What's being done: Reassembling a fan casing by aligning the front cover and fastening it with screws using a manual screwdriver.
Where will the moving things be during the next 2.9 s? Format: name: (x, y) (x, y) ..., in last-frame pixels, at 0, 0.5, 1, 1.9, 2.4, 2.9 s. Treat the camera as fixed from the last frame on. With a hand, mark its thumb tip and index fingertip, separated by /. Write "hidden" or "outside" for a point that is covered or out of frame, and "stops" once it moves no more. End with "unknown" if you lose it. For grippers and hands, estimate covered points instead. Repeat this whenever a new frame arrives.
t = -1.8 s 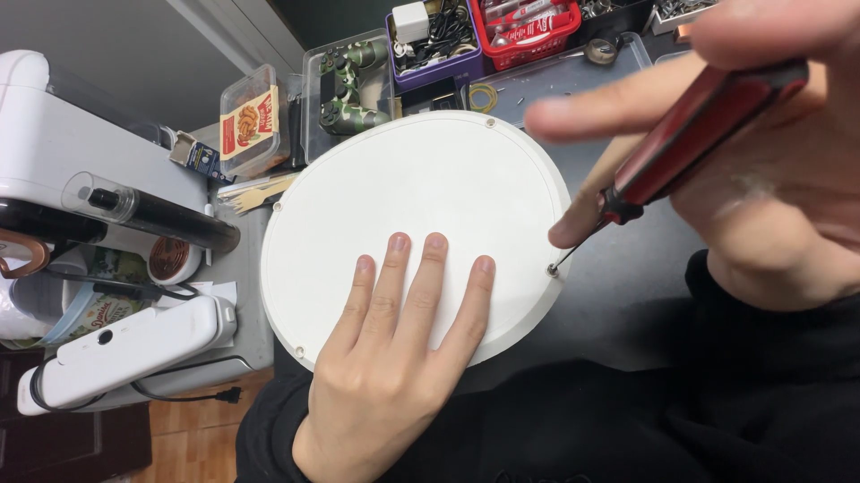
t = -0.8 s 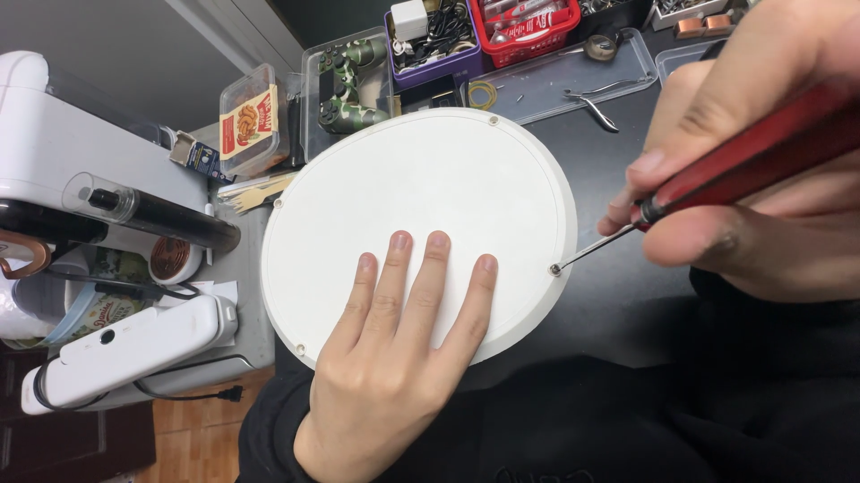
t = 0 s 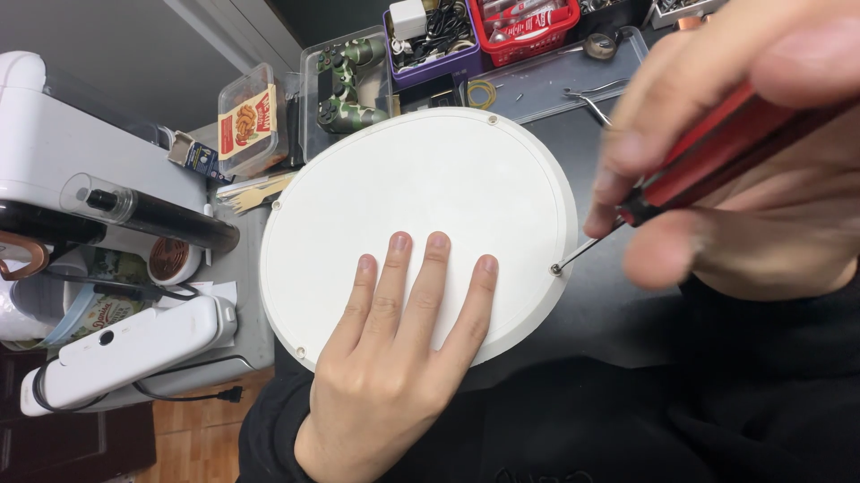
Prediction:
red-handled screwdriver: (705, 164) (712, 212) (683, 192) (698, 206) (702, 217) (705, 225)
right hand: (652, 271)/(771, 46) (667, 272)/(745, 96) (640, 258)/(739, 70) (638, 271)/(731, 131) unknown

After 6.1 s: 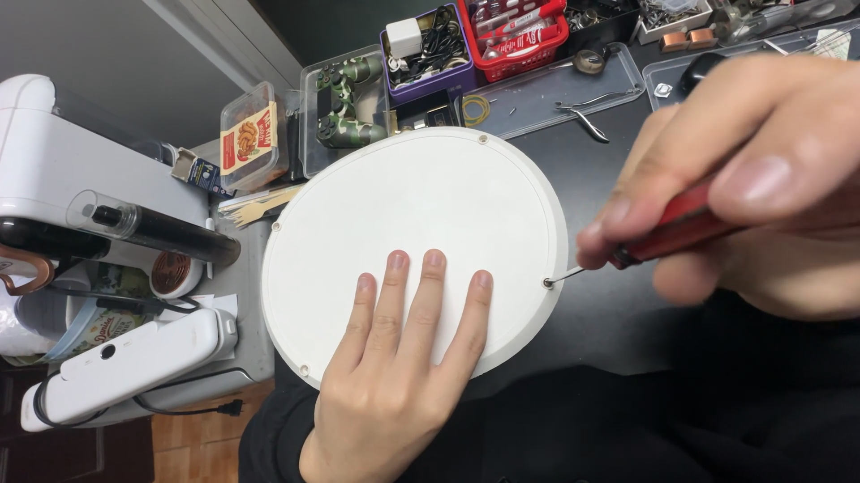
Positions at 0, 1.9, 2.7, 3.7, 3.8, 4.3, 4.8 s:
white oval fan base casing: (414, 260) (405, 258) (414, 235) (430, 206) (434, 209) (441, 221) (441, 222)
red-handled screwdriver: (679, 232) hidden (519, 107) (608, 101) (637, 99) (536, 353) (531, 364)
small metal screw: (548, 283) (539, 272) (546, 220) (554, 142) (539, 118) (528, 109) (528, 109)
left hand: (463, 306)/(483, 277) (449, 305)/(473, 270) (467, 267)/(488, 230) (375, 353)/(371, 240) (425, 360)/(395, 244) (492, 355)/(486, 250) (493, 358)/(485, 251)

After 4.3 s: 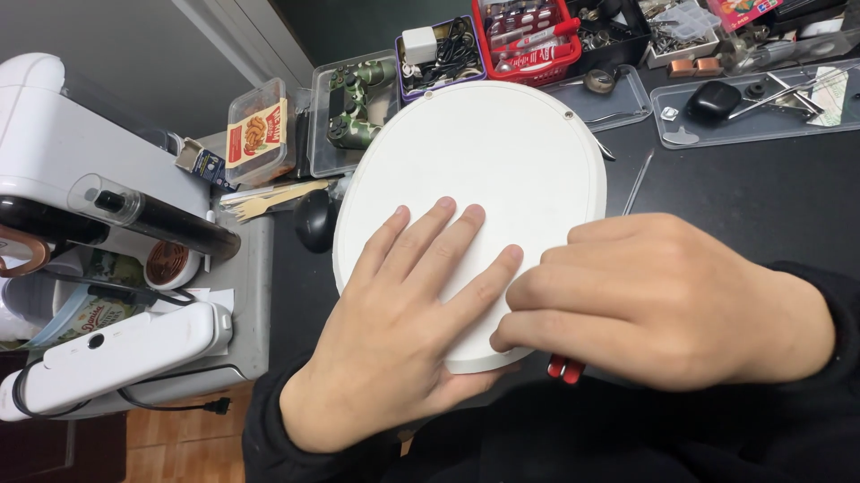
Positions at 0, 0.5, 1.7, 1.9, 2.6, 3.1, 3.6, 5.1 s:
red-handled screwdriver: (571, 360) (560, 371) (565, 351) (564, 351) (575, 356) (566, 354) outside (558, 246)
left hand: (514, 362)/(515, 256) (513, 364)/(513, 257) (527, 368)/(515, 266) (527, 367)/(514, 270) (527, 369)/(521, 263) (531, 366)/(519, 264) (513, 370)/(523, 262) (506, 367)/(510, 281)
right hand: (530, 326)/(508, 320) (511, 334)/(511, 331) (523, 351)/(527, 346) (521, 352)/(530, 346) (519, 353)/(514, 351) (513, 359)/(543, 338) (852, 309)/(709, 262) (579, 329)/(516, 197)

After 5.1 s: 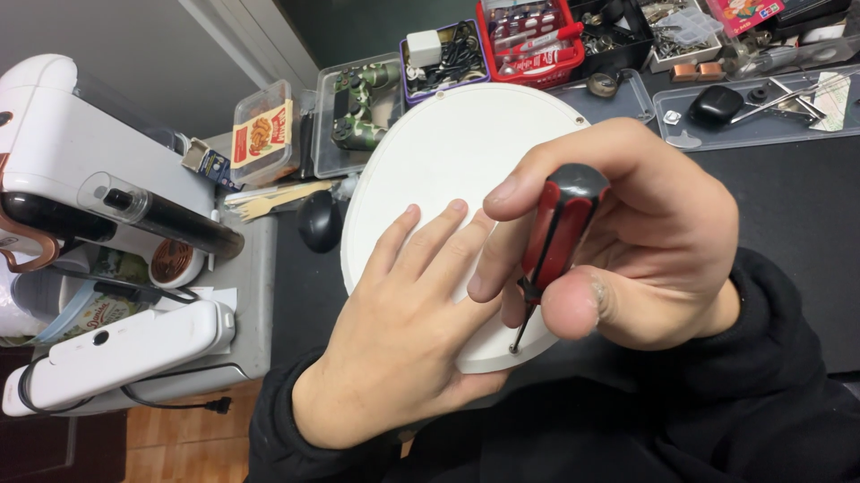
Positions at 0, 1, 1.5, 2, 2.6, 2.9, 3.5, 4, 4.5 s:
red-handled screwdriver: (554, 241) (565, 361) (576, 353) (561, 339) (567, 334) (607, 341) (616, 341) (599, 352) (587, 367)
left hand: (505, 365)/(510, 280) (513, 369)/(525, 260) (515, 373)/(524, 256) (521, 365)/(525, 253) (518, 369)/(520, 258) (509, 372)/(525, 257) (512, 373)/(527, 259) (513, 375)/(525, 261) (525, 366)/(524, 259)
right hand: (573, 320)/(514, 194) (565, 409)/(579, 358) (552, 385)/(577, 309) (608, 346)/(595, 331) (631, 360)/(604, 341) (573, 423)/(655, 380) (576, 418)/(638, 375) (617, 390)/(637, 352) (614, 414)/(590, 391)

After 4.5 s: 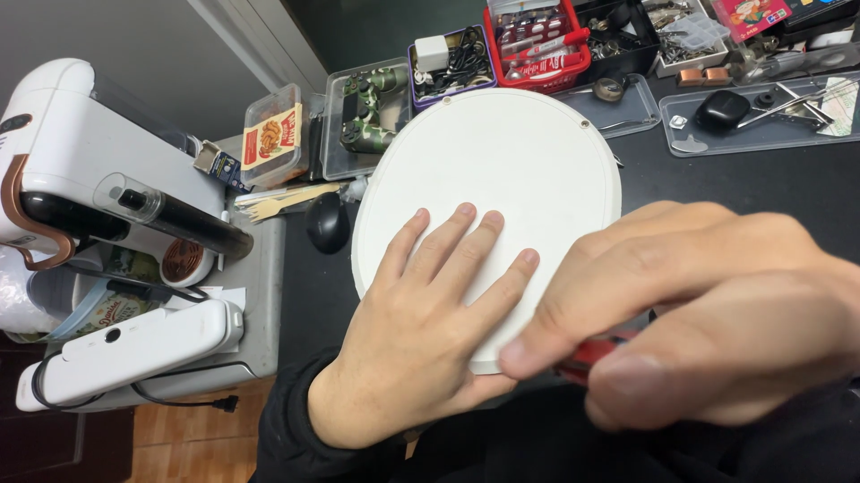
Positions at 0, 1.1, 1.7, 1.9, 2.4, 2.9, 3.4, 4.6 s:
white oval fan base casing: (486, 229) (483, 230) (484, 231) (481, 231) (481, 231) (485, 236) (472, 230) (455, 227)
red-handled screwdriver: (591, 360) (618, 351) (651, 385) (658, 396) (607, 354) (632, 385) (630, 341) (811, 190)
small metal screw: (585, 123) (585, 123) (585, 123) (585, 123) (585, 123) (585, 123) (544, 111) (498, 100)
small metal screw: hidden (522, 350) (524, 353) (521, 351) (524, 349) (531, 357) (538, 337) (529, 315)
left hand: (530, 364)/(530, 258) (511, 375)/(528, 260) (518, 371)/(527, 260) (519, 371)/(526, 261) (518, 373)/(528, 260) (543, 374)/(532, 268) (534, 351)/(523, 245) (544, 395)/(470, 260)
right hand: (617, 406)/(594, 382) (596, 458)/(603, 326) (628, 449)/(686, 352) (631, 462)/(716, 371) (611, 398)/(599, 351) (625, 419)/(643, 347) (599, 397)/(659, 320) outside/(826, 123)

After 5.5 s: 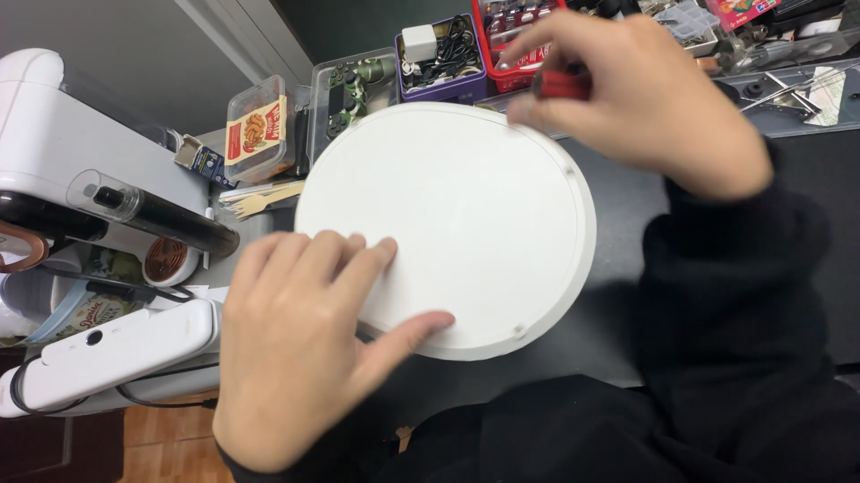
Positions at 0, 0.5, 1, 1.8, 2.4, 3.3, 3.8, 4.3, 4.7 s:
white oval fan base casing: (445, 231) (413, 224) (392, 249) (401, 241) (401, 239) (401, 246) stops
red-handled screwdriver: (564, 86) (508, 108) (510, 111) (511, 114) (618, 40) (587, 243) (576, 249) (736, 159) (679, 185)
small metal screw: (337, 172) (284, 201) (261, 227) (271, 210) stops
small metal screw: (570, 170) (467, 101) (444, 124) (469, 126) stops
left hand: (449, 317)/(385, 251) (422, 341)/(378, 284) (395, 354)/(360, 304) (496, 358)/(379, 285) (466, 317)/(490, 255) (470, 328)/(490, 257) (473, 333)/(494, 260) (468, 338)/(519, 252) (463, 333)/(522, 250)
right hand: (517, 112)/(514, 66) (500, 114)/(504, 116) (511, 111)/(504, 110) (508, 116)/(510, 108) (550, 51)/(552, 91) (561, 252)/(536, 255) (560, 254)/(539, 260) (754, 207)/(682, 107) (669, 259)/(639, 161)

